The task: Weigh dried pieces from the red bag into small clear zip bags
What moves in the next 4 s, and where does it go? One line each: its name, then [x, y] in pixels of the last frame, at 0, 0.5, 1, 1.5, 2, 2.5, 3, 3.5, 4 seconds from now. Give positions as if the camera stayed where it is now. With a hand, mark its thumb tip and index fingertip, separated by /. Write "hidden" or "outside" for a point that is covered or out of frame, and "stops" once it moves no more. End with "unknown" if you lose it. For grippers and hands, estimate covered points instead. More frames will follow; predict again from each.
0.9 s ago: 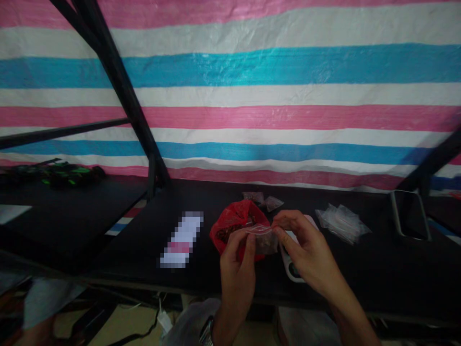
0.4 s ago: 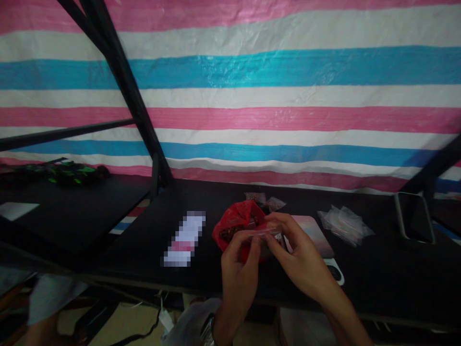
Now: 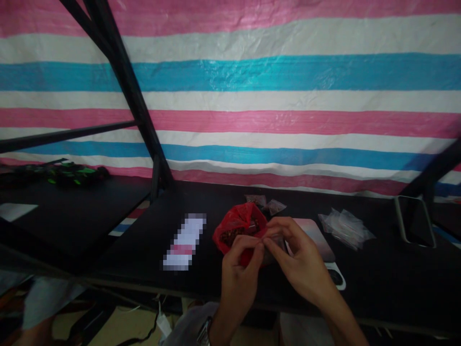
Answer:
small clear zip bag of dried pieces: [270, 247] [289, 213] [271, 207] stops
left hand: [262, 244]/[266, 249] [247, 254]/[260, 254] [232, 267]/[237, 263] [183, 262]/[181, 251] [184, 259]/[181, 249] [181, 256]/[183, 250] [177, 252]/[182, 250] [176, 248]/[182, 247] [175, 248]/[183, 248]
right hand: [266, 239]/[265, 225] [288, 194]/[292, 189] [275, 194]/[270, 191] [323, 201]/[319, 195] [355, 226]/[356, 217] [372, 235]/[379, 234] [367, 235]/[377, 236] [364, 236]/[375, 237] [369, 236]/[377, 237]

